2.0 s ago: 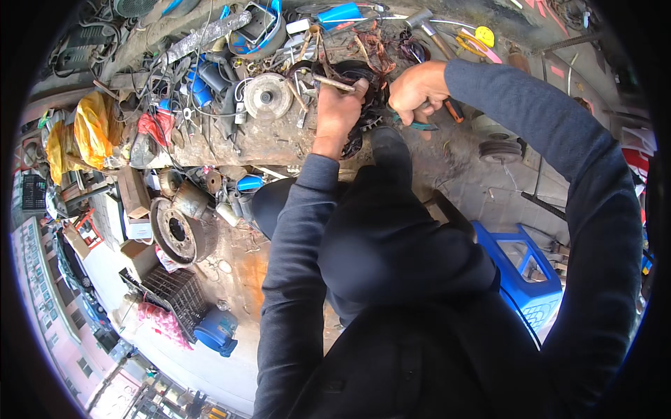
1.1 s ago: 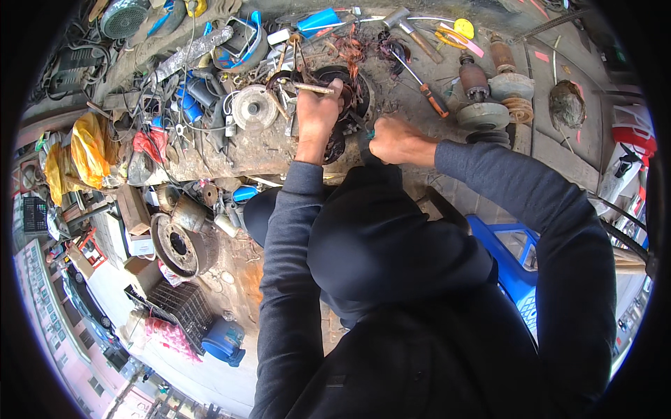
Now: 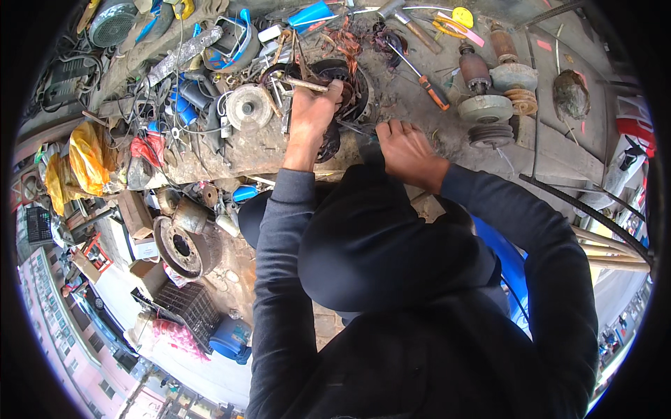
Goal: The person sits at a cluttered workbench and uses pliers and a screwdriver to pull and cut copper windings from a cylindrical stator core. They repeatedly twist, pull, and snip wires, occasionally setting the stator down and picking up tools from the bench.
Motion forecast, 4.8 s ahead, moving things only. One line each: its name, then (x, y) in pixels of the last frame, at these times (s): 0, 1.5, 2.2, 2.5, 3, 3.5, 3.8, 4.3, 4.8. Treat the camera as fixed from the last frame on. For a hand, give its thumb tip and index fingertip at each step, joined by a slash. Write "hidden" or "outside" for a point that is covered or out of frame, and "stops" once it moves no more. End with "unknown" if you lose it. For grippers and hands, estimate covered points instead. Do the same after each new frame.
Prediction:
ribbed cylindrical motor stator: (338, 92) (343, 58) (337, 61) (325, 77) (326, 88) (334, 94) (333, 94) (338, 89) (340, 87)
teal-handled pliers: (369, 133) hidden hidden (405, 130) stops
left hand: (340, 83)/(336, 85) (354, 67)/(340, 53) (351, 82)/(342, 68) (330, 87)/(301, 76) (335, 112)/(307, 97) (341, 125)/(308, 104) (352, 121)/(306, 104) (356, 116)/(308, 98) (360, 116)/(311, 95)
right hand: (391, 150)/(388, 135) (357, 33)/(353, 37) (349, 90)/(340, 78) (352, 106)/(346, 98) (331, 80)/(339, 86) (332, 90)/(352, 101) (318, 80)/(340, 91) (321, 71)/(338, 85) (324, 70)/(344, 85)

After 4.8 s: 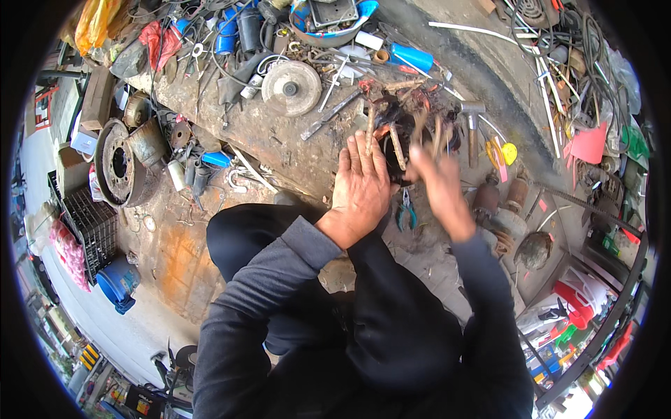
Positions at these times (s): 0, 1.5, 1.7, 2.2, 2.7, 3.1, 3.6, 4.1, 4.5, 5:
bundle of copper windings: (430, 138) (419, 144) (439, 137) (424, 143) (461, 146) (467, 163) (460, 162) (448, 163) (438, 157) (433, 122)
left hand: (393, 185)/(371, 138) (393, 181)/(372, 137) (395, 184)/(374, 137) (395, 184)/(373, 139) (394, 182)/(378, 135) (409, 200)/(407, 152) (448, 197)/(425, 152) (450, 185)/(419, 148) (443, 170)/(422, 152) (452, 119)/(448, 132)
right hand: (412, 138)/(410, 158) (413, 147)/(412, 164) (427, 134)/(421, 162) (412, 148)/(410, 169) (470, 126)/(458, 149) (479, 119)/(475, 131) (468, 125)/(458, 142) (459, 127)/(444, 144) (446, 122)/(435, 147) (409, 212)/(422, 204)

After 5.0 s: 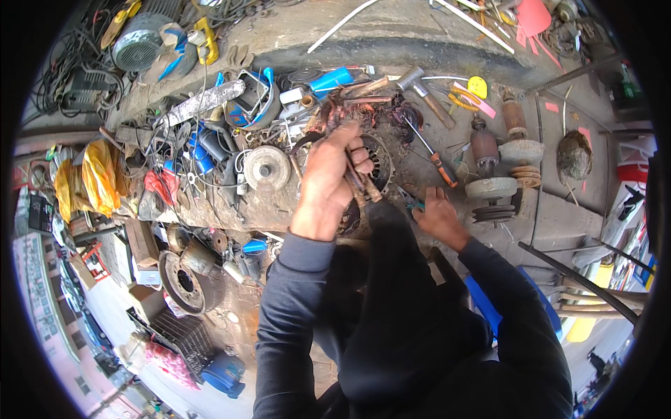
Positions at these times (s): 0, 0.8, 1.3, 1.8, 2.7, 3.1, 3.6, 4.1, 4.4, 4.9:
teal-handled pliers: (415, 203) (405, 187) (350, 182) (345, 176) (345, 172) (349, 179) (387, 181) (415, 194) (423, 202) (423, 202)
bundle of copper windings: (341, 136) (330, 127) (336, 124) (343, 138) (338, 143) (338, 139) (294, 112) (365, 133) (396, 143) (397, 154)
left hand: (352, 122)/(363, 132) (324, 132)/(353, 136) (335, 133)/(358, 140) (350, 156)/(360, 157) (348, 164)/(358, 162) (344, 158)/(356, 159) (292, 133)/(318, 129) (380, 162)/(380, 152) (405, 169)/(398, 153) (406, 189)/(383, 163)
right hand: (417, 207)/(426, 193) (406, 195)/(394, 193) (351, 182)/(346, 182) (340, 170)/(338, 169) (340, 163)/(332, 167) (336, 174)/(336, 179) (385, 189)/(378, 194) (417, 202)/(429, 186) (422, 178)/(418, 164) (378, 160)/(394, 149)

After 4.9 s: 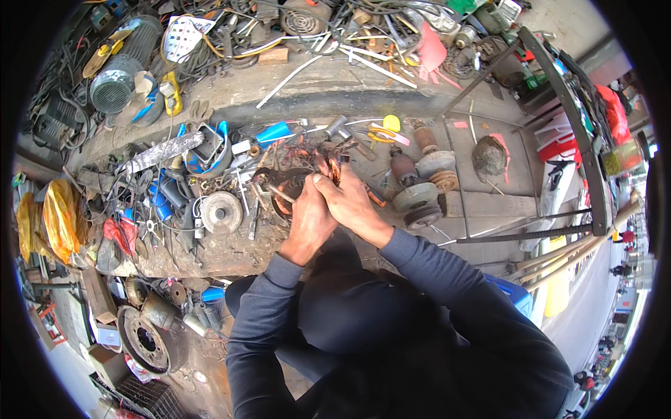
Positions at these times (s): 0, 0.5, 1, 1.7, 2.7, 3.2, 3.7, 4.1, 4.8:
bundle of copper windings: (331, 170) (427, 190) (478, 195) (467, 196) stops
left hand: (342, 198)/(322, 182) (341, 211)/(335, 192) (247, 183)/(247, 177) (238, 182)/(239, 176) (253, 210)/(244, 203) (277, 194)/(259, 178) (285, 206)/(277, 194) (280, 218)/(268, 216) (282, 211)/(281, 206)
right hand: (318, 176)/(329, 170) (425, 181)/(421, 179) (469, 191)/(473, 196) (465, 199)/(475, 200) (332, 200)/(340, 186) (320, 180)/(324, 172) (309, 172)/(308, 167) (295, 170)/(292, 166) (292, 170)/(289, 165)

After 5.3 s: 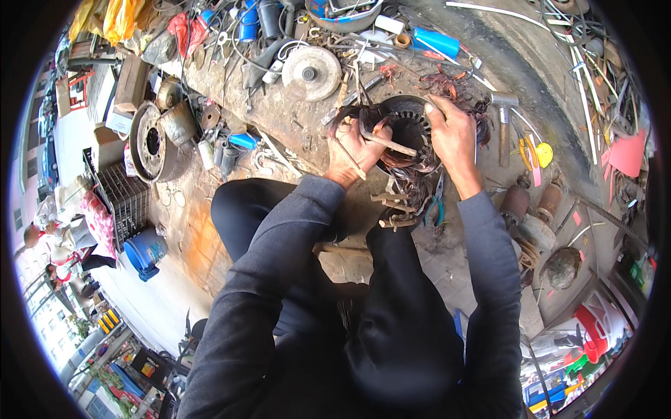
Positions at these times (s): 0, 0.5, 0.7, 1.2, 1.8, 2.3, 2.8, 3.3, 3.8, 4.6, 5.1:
ribbed cylindrical motor stator: (404, 133) (380, 156) (387, 159) (363, 174) (355, 182) (376, 176) (383, 169) (363, 181) (352, 186) (346, 183) (348, 182)
handful of thin brown scrap strips: hidden hidden hidden (409, 137) (397, 134) hidden hidden hidden (402, 139) (502, 91) (557, 68)
left hand: (387, 134)/(378, 123) (365, 166)/(361, 154) (351, 175)/(346, 157) (334, 186)/(337, 173) (338, 184)/(338, 164) (339, 194)/(338, 166) (344, 187)/(337, 161) (334, 189)/(327, 164) (330, 203)/(324, 176) (318, 203)/(317, 181) (311, 201)/(313, 182)
right hand: (428, 107)/(429, 97) (401, 145)/(406, 129) (436, 143)/(438, 133) (431, 152)/(433, 126) (405, 145)/(396, 133) (427, 146)/(420, 139) (443, 146)/(434, 127) (428, 140)/(432, 135) (396, 147)/(403, 140) (508, 108)/(506, 111) (557, 75)/(565, 74)

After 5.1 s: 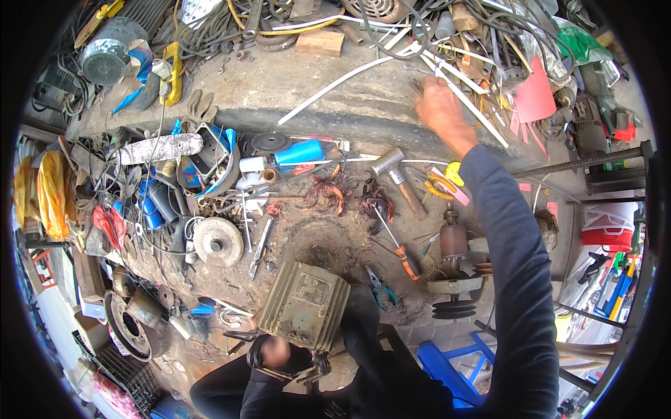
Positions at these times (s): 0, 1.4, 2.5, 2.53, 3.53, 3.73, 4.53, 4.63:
ribbed cylindrical motor stator: (304, 305) (306, 294) (297, 323) (297, 323) (308, 281) (310, 276) (308, 265) (309, 265)
left hand: (283, 335)/(275, 321) (282, 324)/(278, 311) (289, 332)/(293, 318) (289, 332)/(293, 318) (287, 311)/(278, 304) (292, 302)/(279, 293) (298, 288)/(283, 272) (301, 293)/(283, 275)
right hand: (422, 95)/(430, 85) (354, 254)/(358, 245) (328, 272)/(323, 266) (327, 272)/(322, 267) (433, 108)/(434, 103) (439, 131)/(436, 127) (337, 232)/(325, 225) (349, 237)/(344, 226)

